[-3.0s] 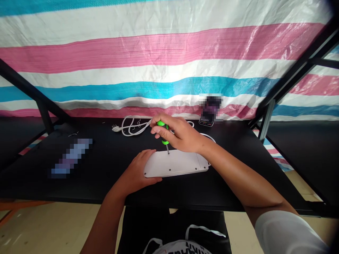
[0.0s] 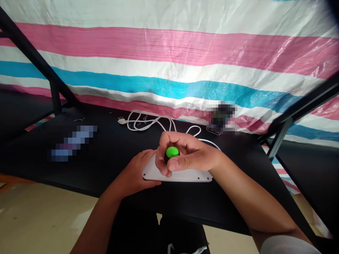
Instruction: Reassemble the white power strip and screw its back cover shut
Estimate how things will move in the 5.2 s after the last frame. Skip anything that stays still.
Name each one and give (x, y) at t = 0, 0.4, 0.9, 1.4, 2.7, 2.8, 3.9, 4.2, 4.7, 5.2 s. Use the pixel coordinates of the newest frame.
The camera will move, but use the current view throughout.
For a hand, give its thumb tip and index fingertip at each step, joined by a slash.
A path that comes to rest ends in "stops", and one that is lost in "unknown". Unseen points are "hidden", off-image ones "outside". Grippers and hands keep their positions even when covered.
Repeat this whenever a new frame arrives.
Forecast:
right hand: (169, 169)/(164, 161) (168, 162)/(167, 160) (169, 159)/(166, 152) (168, 159)/(165, 152) (171, 163)/(160, 162) (170, 162)/(160, 160) (166, 156)/(162, 161) (165, 158)/(165, 161) (165, 163)/(165, 162) (166, 166)/(166, 164)

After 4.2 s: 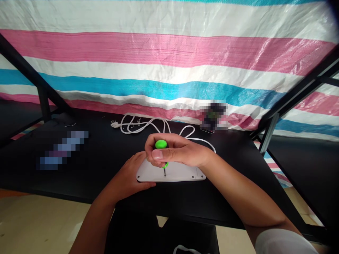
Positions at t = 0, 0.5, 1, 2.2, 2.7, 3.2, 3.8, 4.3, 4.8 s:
green and black screwdriver: (163, 155) (163, 156) (163, 156) (160, 161) (159, 162) (158, 164) (159, 163) (163, 157) (162, 154)
left hand: (155, 182)/(153, 154) (155, 182)/(152, 154) (155, 183)/(152, 156) (155, 183)/(154, 156) (155, 183)/(153, 156) (154, 182)/(153, 162) (152, 183)/(150, 161) (152, 181)/(151, 155) (153, 182)/(152, 154)
right hand: (152, 158)/(153, 160) (152, 162)/(154, 162) (152, 165)/(154, 163) (145, 177)/(151, 170) (145, 181)/(151, 172) (144, 184)/(150, 174) (152, 149)/(141, 168) (160, 148)/(148, 160) (155, 156)/(156, 152)

